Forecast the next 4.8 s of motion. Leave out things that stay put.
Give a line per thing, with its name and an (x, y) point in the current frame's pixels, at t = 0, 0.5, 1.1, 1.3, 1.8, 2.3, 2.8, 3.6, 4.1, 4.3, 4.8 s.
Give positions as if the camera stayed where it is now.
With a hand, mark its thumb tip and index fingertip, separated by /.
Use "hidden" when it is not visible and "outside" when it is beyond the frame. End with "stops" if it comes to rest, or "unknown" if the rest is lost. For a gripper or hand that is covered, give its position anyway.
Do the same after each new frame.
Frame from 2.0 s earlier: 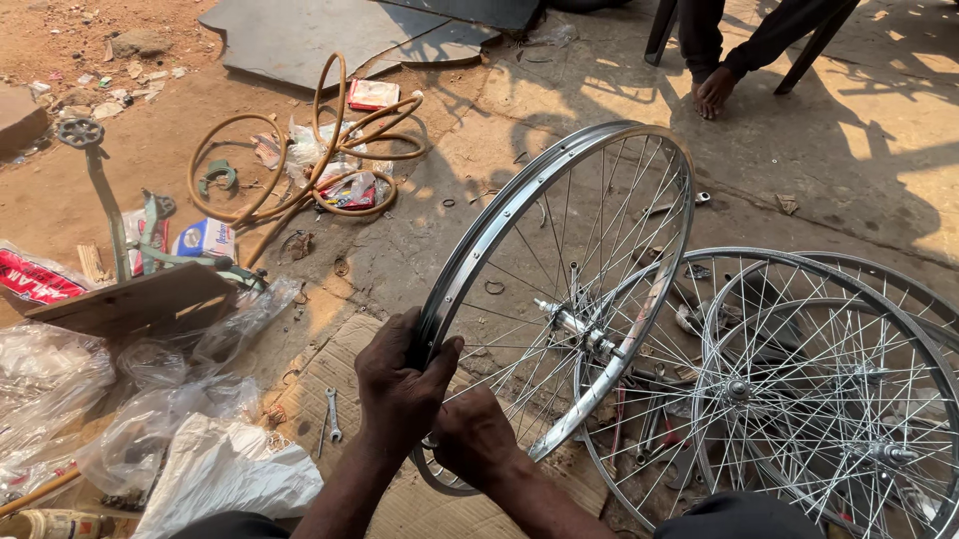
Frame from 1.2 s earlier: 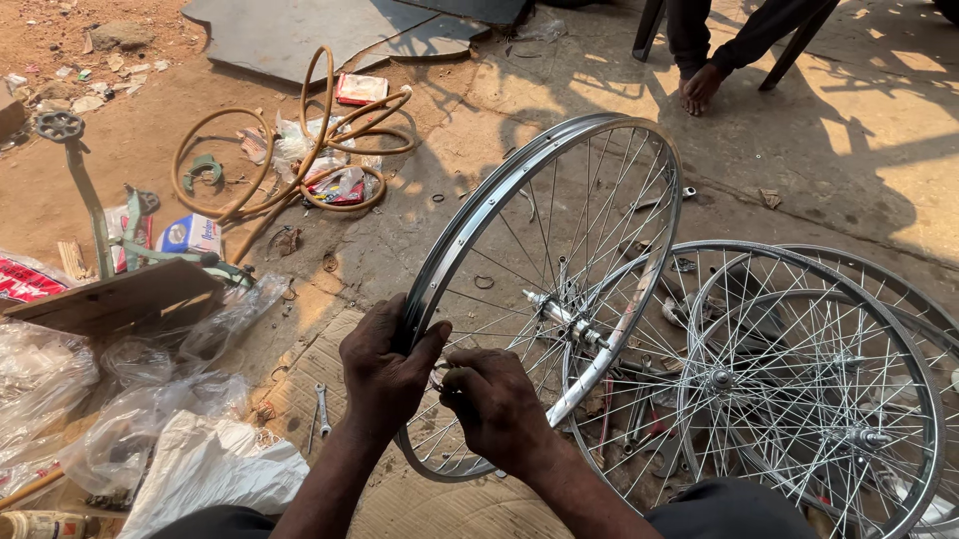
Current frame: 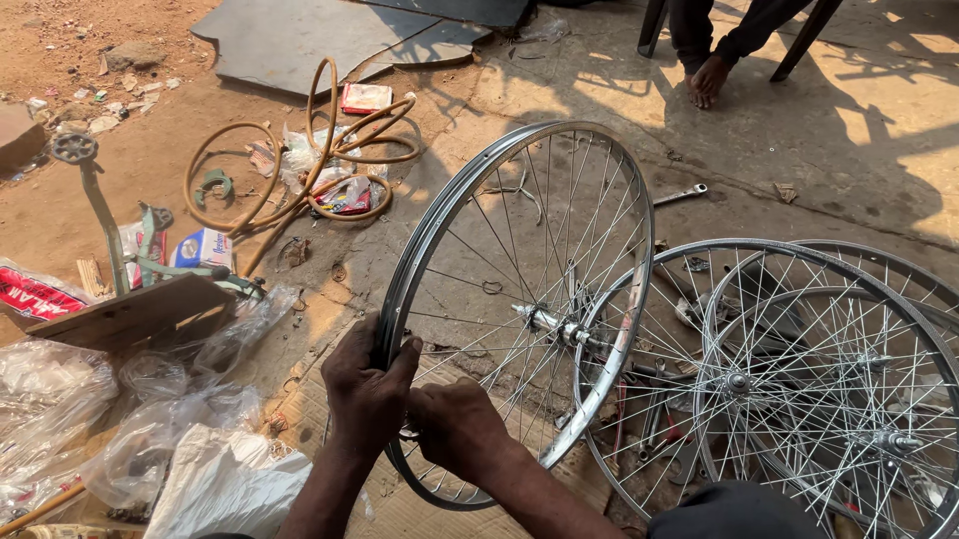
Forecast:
small metal spoke wrench: (409, 431) (402, 432) (418, 426) (414, 428) (415, 428) (415, 427) (421, 430) (431, 434) (427, 438) (419, 454) (439, 419)
left hand: (414, 340)/(400, 328) (409, 345)/(392, 320) (421, 347)/(402, 324) (424, 349)/(405, 328) (430, 354)/(407, 330) (432, 347)/(411, 335) (435, 343)/(416, 323) (438, 339)/(417, 317) (441, 339)/(424, 320) (436, 346)/(414, 324) (425, 349)/(405, 331)
right hand: (412, 425)/(404, 408) (409, 439)/(401, 415) (418, 454)/(410, 422) (413, 455)/(413, 430) (428, 442)/(425, 430) (415, 434)/(421, 422) (429, 409)/(417, 397) (441, 423)/(435, 427) (429, 456)/(436, 439) (437, 448)/(435, 447) (436, 438)/(447, 436)

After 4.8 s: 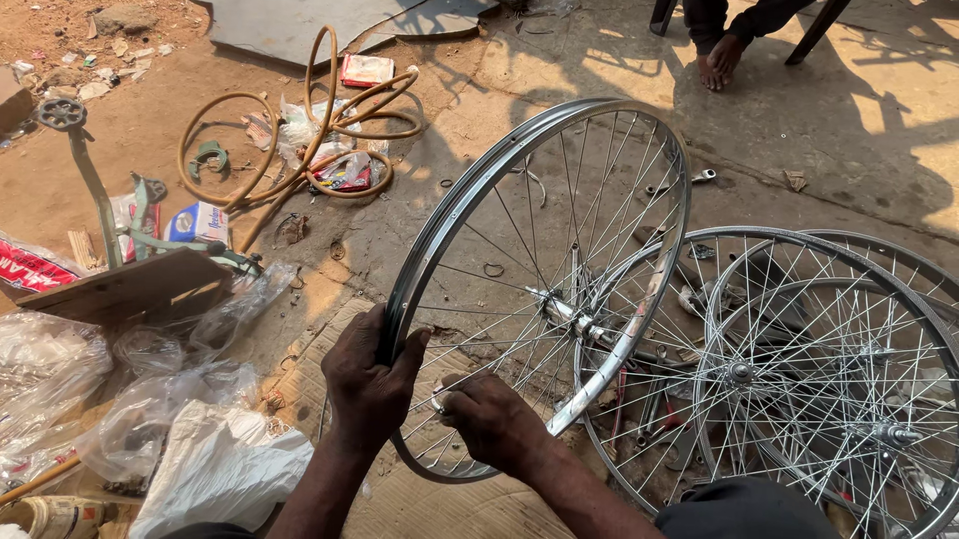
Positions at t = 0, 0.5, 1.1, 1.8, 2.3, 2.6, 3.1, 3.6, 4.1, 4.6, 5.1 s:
small metal spoke wrench: (439, 401) (427, 423) hidden hidden hidden hidden hidden hidden (459, 409) (442, 397) hidden
left hand: (427, 331)/(407, 313) (438, 333)/(418, 310) (448, 330)/(427, 306) (452, 326)/(434, 312) (453, 326)/(436, 310) (452, 328)/(432, 308) (448, 332)/(429, 315) (460, 322)/(427, 298) (443, 314)/(423, 285) (447, 333)/(423, 300) (444, 328)/(418, 294)
right hand: (435, 420)/(447, 419) (423, 434)/(434, 424) (434, 426)/(434, 410) (432, 427)/(436, 407) (441, 415)/(439, 409) (431, 431)/(428, 420) (442, 421)/(436, 422) (425, 435)/(430, 429) (458, 423)/(463, 413) (439, 405)/(440, 390) (432, 392)/(426, 390)

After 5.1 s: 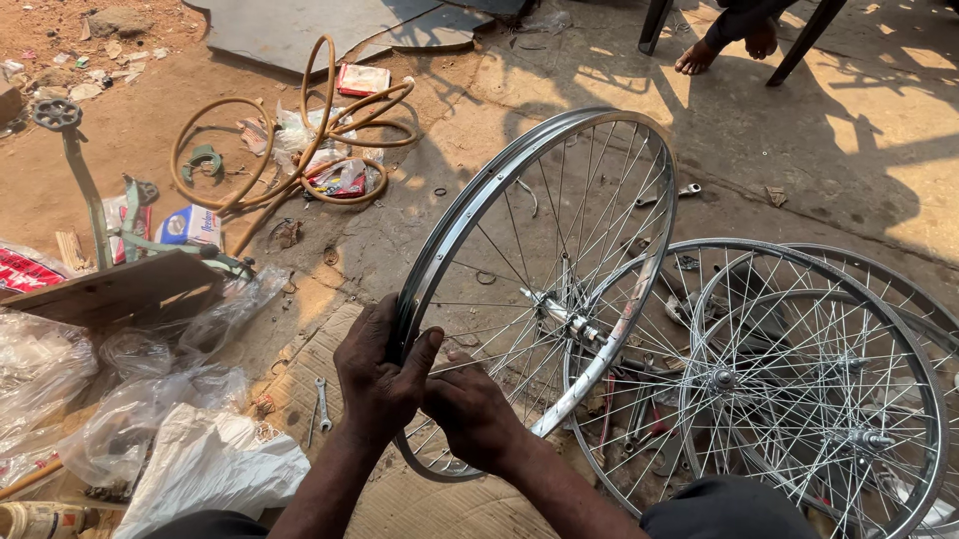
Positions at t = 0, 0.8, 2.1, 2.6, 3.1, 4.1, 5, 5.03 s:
small metal spoke wrench: hidden hidden hidden (407, 416) (436, 385) (434, 418) (451, 406) (450, 406)
left hand: (439, 331)/(415, 298) (424, 327)/(394, 295) (426, 321)/(410, 314) (424, 329)/(400, 302) (438, 333)/(415, 307) (446, 334)/(416, 319) stops
right hand: (426, 395)/(420, 393) (399, 420)/(398, 406) (412, 414)/(411, 416) (402, 439)/(406, 423) (440, 398)/(443, 390) (415, 428)/(423, 417) (446, 419)/(459, 407) (443, 421)/(455, 407)

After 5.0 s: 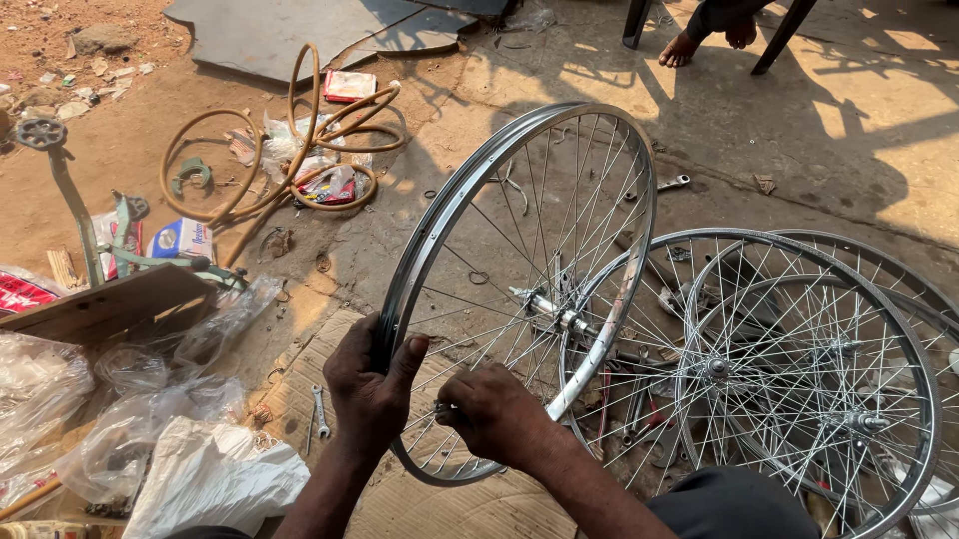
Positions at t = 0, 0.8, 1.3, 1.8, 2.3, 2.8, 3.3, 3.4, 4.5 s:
silver spoked bicycle wheel: (538, 304) (551, 308) (565, 315) (567, 314) (566, 313) (549, 301) stops
left hand: (424, 339)/(401, 325) (431, 368)/(430, 330) (429, 396)/(431, 340) (466, 371)/(436, 331) (473, 354)/(447, 335) (459, 337)/(440, 322) (460, 333)/(440, 317) (462, 334)/(442, 317) (466, 341)/(447, 331)
right hand: (437, 422)/(449, 408) (437, 439)/(441, 418) (433, 436)/(430, 412) (424, 415)/(430, 422) (424, 425)/(427, 410) (441, 433)/(438, 410) (442, 412)/(437, 406) (438, 418)/(437, 405) (441, 439)/(442, 426)

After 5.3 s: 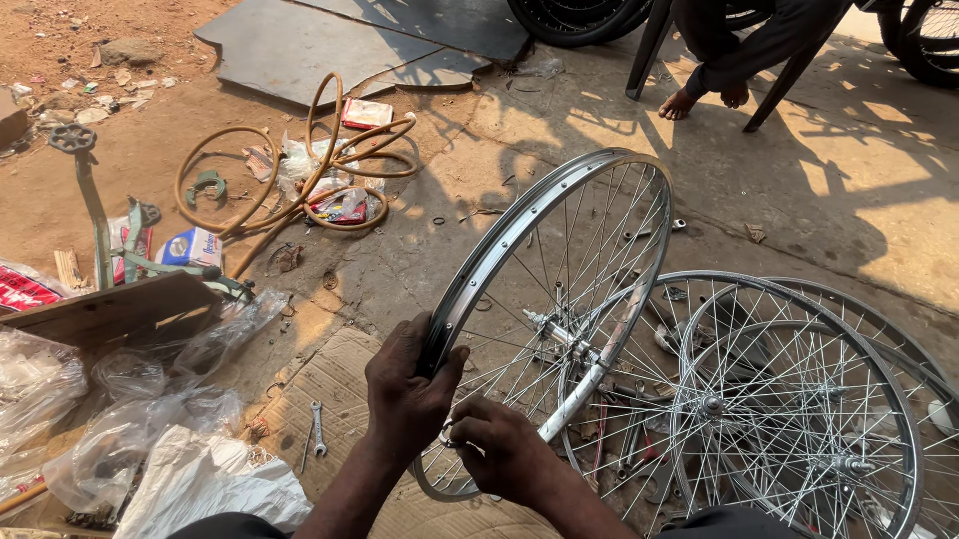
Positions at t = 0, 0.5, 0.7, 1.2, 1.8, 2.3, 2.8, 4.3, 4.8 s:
silver spoked bicycle wheel: (557, 332) (571, 330) (574, 331) (569, 332) (572, 333) (568, 333) (567, 333) (578, 342) (558, 338)
small metal spoke wrench: (448, 436) hidden hidden hidden hidden hidden (435, 442) hidden (413, 440)
left hand: (464, 349)/(442, 316) (468, 370)/(443, 333) (469, 367)/(438, 335) (457, 353)/(433, 325) (464, 353)/(443, 331) (461, 361)/(439, 336) (462, 369)/(436, 340) (469, 360)/(443, 341) (453, 348)/(430, 335)
right hand: (451, 443)/(454, 436) (441, 419)/(447, 421) (435, 423)/(442, 423) (420, 438)/(425, 417) (418, 427)/(423, 420) (427, 459)/(426, 435) (430, 453)/(428, 439) (436, 438)/(434, 431) (420, 444)/(422, 440)

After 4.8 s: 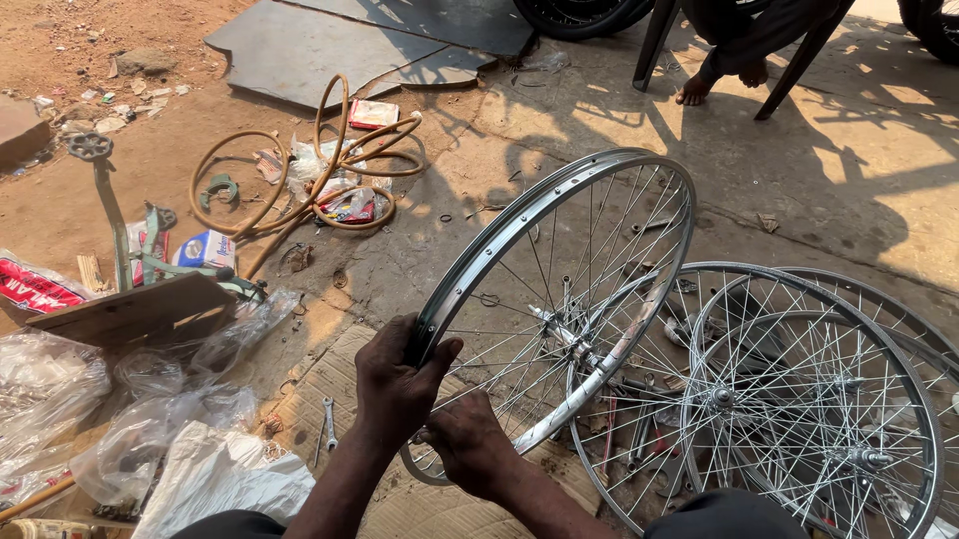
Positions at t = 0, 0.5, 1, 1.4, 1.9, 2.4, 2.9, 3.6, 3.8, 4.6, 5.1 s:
small metal spoke wrench: (421, 434) (432, 441) (429, 458) (444, 442) (465, 421) (431, 444) (446, 443) (442, 434) (441, 431) (447, 432) (452, 433)
left hand: (457, 342)/(434, 330) (449, 343)/(429, 339) (465, 352)/(444, 342) (467, 354)/(445, 336) (466, 355)/(444, 343) (462, 354)/(441, 340) (470, 347)/(452, 336) (466, 344)/(445, 332) (460, 337)/(438, 335) (468, 344)/(447, 334) (476, 342)/(457, 330)
right hand: (428, 438)/(430, 434) (430, 463)/(429, 453) (446, 458)/(442, 455) (421, 451)/(428, 441) (461, 428)/(469, 420) (429, 452)/(439, 446) (441, 458)/(438, 443) (429, 447)/(433, 443) (453, 431)/(458, 431) (429, 448)/(443, 450) (455, 435)/(463, 430)

